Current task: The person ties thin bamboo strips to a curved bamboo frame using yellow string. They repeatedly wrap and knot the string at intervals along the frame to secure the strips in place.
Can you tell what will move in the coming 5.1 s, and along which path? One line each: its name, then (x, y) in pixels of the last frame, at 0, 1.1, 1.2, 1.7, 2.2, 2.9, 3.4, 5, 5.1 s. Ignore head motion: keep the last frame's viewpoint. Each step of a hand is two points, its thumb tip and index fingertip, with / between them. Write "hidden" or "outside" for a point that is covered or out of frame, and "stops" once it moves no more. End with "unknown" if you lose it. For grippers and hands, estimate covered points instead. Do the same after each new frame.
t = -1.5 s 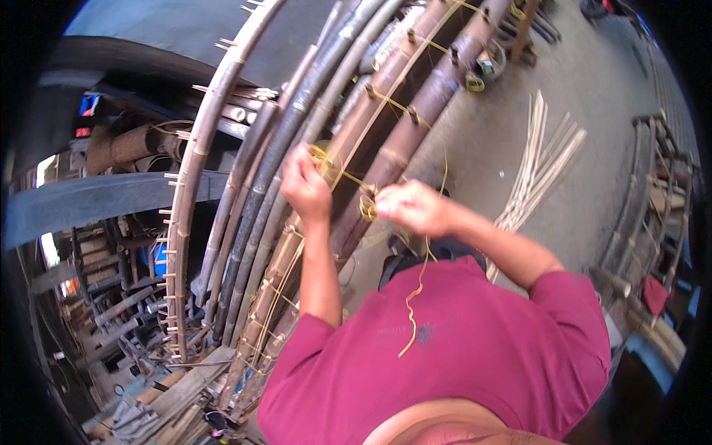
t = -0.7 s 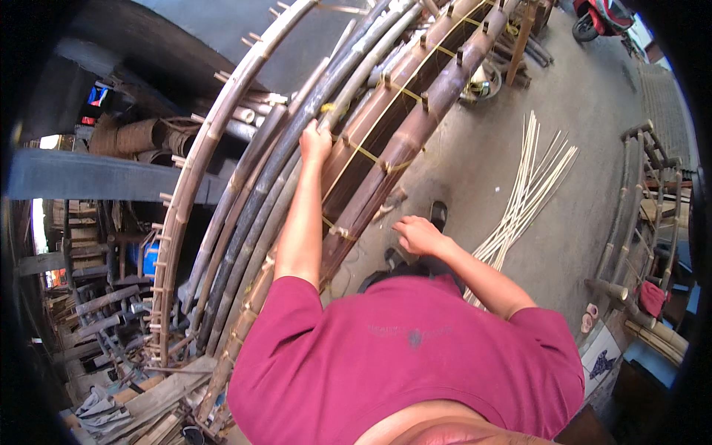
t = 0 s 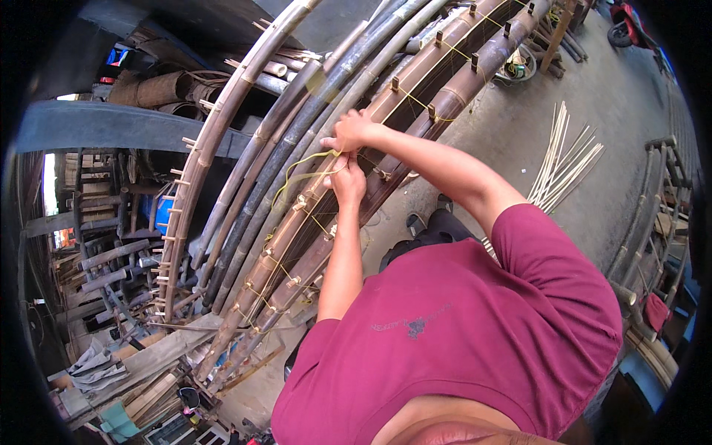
yellow string: (317, 159) (327, 219) (319, 224) (275, 219) (319, 227) stops
yellow string: (317, 222) (317, 222) (317, 222) (317, 222) (317, 222) (293, 260) (248, 265) (279, 275) (279, 275)
yellow string: hidden hidden hidden hidden hidden (247, 310) (247, 310) (214, 298) (262, 317)
left hand: (351, 153)/(349, 152) (204, 188)/(216, 189) (253, 206)/(256, 203) (309, 215)/(305, 206) (293, 202)/(301, 200) (287, 263)/(284, 258) (284, 258)/(288, 252) (265, 293)/(268, 289) (266, 294)/(269, 292)
right hand: (319, 142)/(332, 136) (361, 257)/(357, 251) (354, 252)/(348, 255) (277, 227)/(293, 203) (342, 276)/(356, 273) (321, 279)/(314, 287) (244, 258)/(259, 251) (225, 295)/(239, 298) (262, 336)/(275, 330)

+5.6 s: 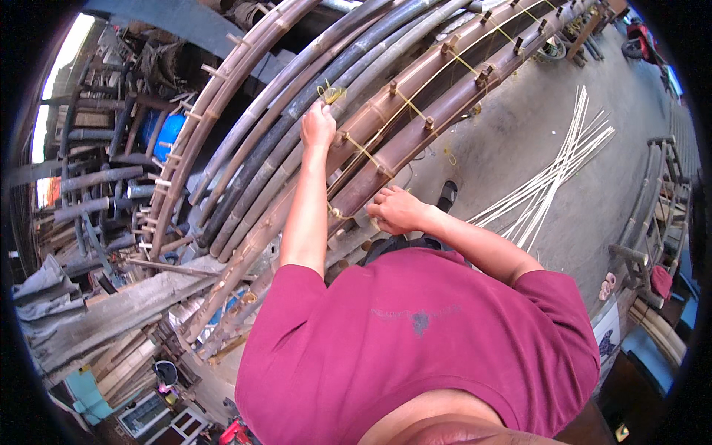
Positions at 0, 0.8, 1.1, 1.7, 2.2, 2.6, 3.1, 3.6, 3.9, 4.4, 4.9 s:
thin bamboo strip: hidden hidden hidden hidden hidden (554, 176) (586, 166) hidden (622, 21) (504, 23) outside
yellow string: (335, 211) (235, 209) (335, 209) hidden hidden hidden hidden hidden hidden hidden hidden
left hand: (323, 109)/(318, 107) (325, 196)/(327, 190) (315, 189)/(321, 189) (357, 89)/(351, 77) (523, 207)/(524, 200) (532, 210)/(528, 203) (534, 205)/(527, 201) (581, 103)/(575, 98) (571, 45)/(563, 48) (478, 38)/(466, 44) outside
right hand: (380, 224)/(381, 216) (284, 180)/(301, 178) (346, 253)/(358, 249) (430, 211)/(431, 202) (521, 185)/(518, 188) (528, 186)/(527, 191) (564, 181)/(561, 183) (626, 99)/(619, 98) (589, 30)/(581, 30) (549, 53)/(542, 57) (604, 56)/(600, 56)

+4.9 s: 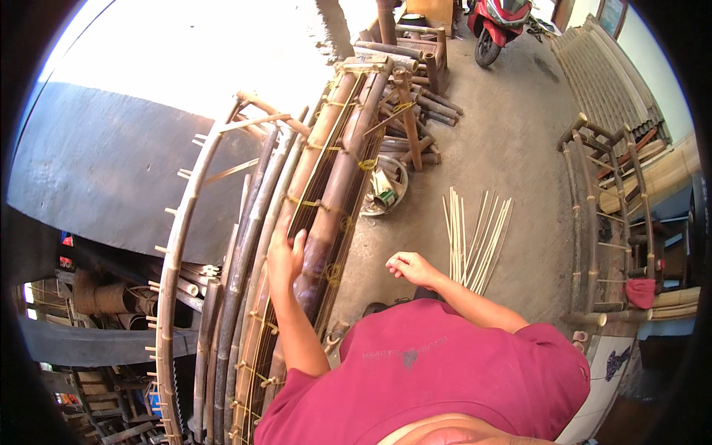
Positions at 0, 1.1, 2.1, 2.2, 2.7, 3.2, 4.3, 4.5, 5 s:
thin bamboo strip: (270, 298) (309, 185) (288, 332) stops
yellow string: (326, 148) (349, 114) (349, 113) (343, 128) (345, 104) stops
yellow string: (343, 105) (343, 105) (343, 105) (343, 105) (344, 105) (377, 88) (356, 61) stops
yellow string: (304, 202) (304, 202) hidden hidden hidden hidden (331, 167) (341, 175) (265, 215)
left hand: (303, 233)/(289, 220) (348, 117)/(344, 121) (312, 117)/(310, 123) (314, 113)/(309, 120) (360, 86)/(357, 90) (348, 74)/(351, 78) (330, 160)/(324, 163) stops
right hand: (394, 262)/(389, 267) (371, 101)/(368, 105) (390, 117)/(388, 118) (392, 106)/(383, 106) (328, 75)/(331, 81) (400, 96)/(407, 100) (300, 138)/(306, 149) (355, 146)/(353, 150) (270, 148)/(284, 154)

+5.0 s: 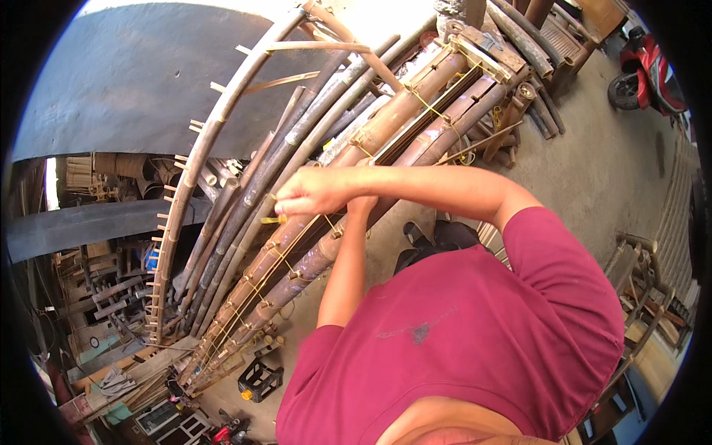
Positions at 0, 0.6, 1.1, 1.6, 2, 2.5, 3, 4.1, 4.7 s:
yellow string: (275, 218) (403, 108) (485, 120) (380, 162) (373, 161) (370, 152) (368, 149) (375, 184) (388, 191)
left hand: (377, 163)/(372, 157) (399, 163)/(395, 151) (400, 159)/(405, 160) (355, 149)/(363, 145) (360, 155)/(366, 148) (373, 158)/(375, 158) (366, 155)/(370, 155) (370, 188)/(371, 182) (378, 186)/(384, 184)
right hand: (276, 210)/(297, 207) (406, 93)/(404, 79) (583, 77)/(585, 87) (431, 144)/(423, 145) (384, 160)/(382, 159) (379, 152)/(381, 155) (375, 147)/(377, 154) (383, 186)/(386, 180) (392, 187)/(393, 180)

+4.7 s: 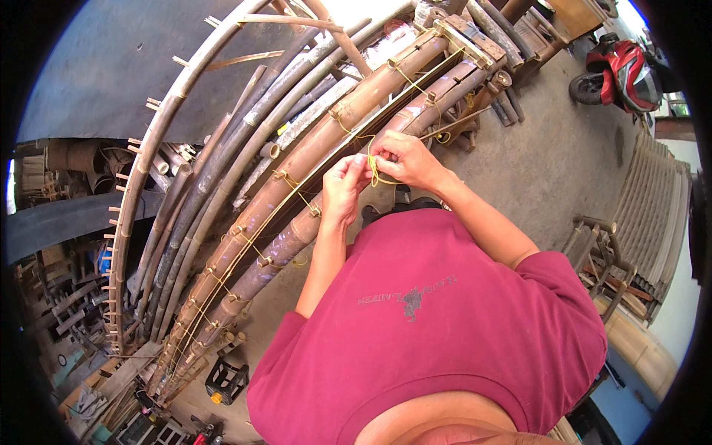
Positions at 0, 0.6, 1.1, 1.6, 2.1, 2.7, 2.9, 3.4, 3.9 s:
yellow string: (373, 166) (370, 167) (371, 164) (391, 144) (363, 141) (352, 133) (376, 154) (302, 203) hidden
left hand: (362, 160)/(367, 159) (365, 162)/(369, 159) (371, 160)/(368, 157) (351, 175)/(352, 177) (421, 173)/(407, 146) (408, 185)/(406, 177) (379, 190)/(376, 184) (362, 217)/(357, 212) (306, 317)/(302, 305)
right hand: (378, 161)/(378, 154) (376, 161)/(377, 155) (377, 161)/(379, 155) (437, 111)/(444, 111) (554, 158)/(551, 156) (365, 135)/(371, 139) (392, 162)/(398, 165) (401, 169)/(404, 163) (300, 305)/(304, 303)

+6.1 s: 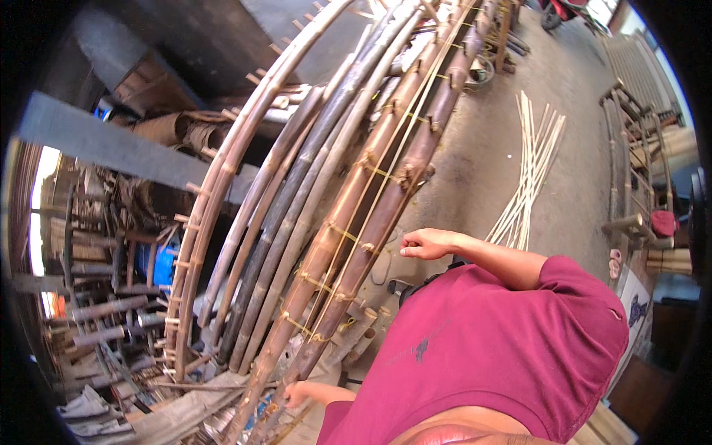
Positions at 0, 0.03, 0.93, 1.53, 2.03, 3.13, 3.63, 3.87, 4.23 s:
thin bamboo strip: (375, 176) (372, 178) (393, 98) (393, 98) (416, 85) (471, 4) stops
yellow string: hidden hidden hidden hidden (470, 15) (478, 1) (483, 5) outside outside
left hand: (281, 398)/(283, 404) (287, 394)/(290, 399) (480, 176)/(474, 172) (519, 75)/(515, 72) (471, 16)/(463, 12) (450, 0)/(450, 3) (470, 8)/(466, 10) (475, 10)/(470, 11) (473, 4)/(472, 7)
right hand: (403, 253)/(406, 250) (412, 250)/(415, 248) (577, 233)/(570, 235) (575, 143)/(570, 143) (500, 33)/(498, 36) (502, 32)/(507, 36) (498, 19)/(494, 20) outside outside

